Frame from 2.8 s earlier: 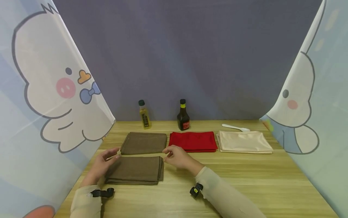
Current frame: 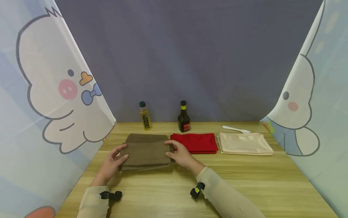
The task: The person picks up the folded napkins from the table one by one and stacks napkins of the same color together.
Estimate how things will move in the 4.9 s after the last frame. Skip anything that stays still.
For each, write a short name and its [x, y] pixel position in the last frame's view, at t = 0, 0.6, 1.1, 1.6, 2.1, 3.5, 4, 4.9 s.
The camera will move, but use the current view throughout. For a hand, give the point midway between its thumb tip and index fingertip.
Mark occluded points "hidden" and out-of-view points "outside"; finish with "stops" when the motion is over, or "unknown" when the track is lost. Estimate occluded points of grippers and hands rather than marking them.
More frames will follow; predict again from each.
folded brown napkin: [147, 154] [146, 148] [147, 141] [146, 138] [147, 137] [145, 139] [143, 139] [143, 142]
left hand: [124, 152] [122, 147] [123, 141] [121, 138] [122, 136] [121, 141] [119, 141] [119, 144]
right hand: [163, 150] [164, 147] [165, 142] [164, 140] [164, 139] [162, 140] [158, 141] [158, 145]

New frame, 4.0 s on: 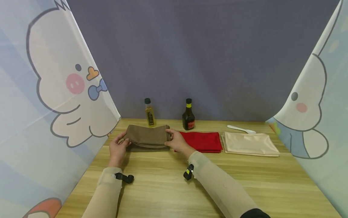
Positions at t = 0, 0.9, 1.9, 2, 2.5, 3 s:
right hand: [163, 138] [163, 142] [163, 148] stops

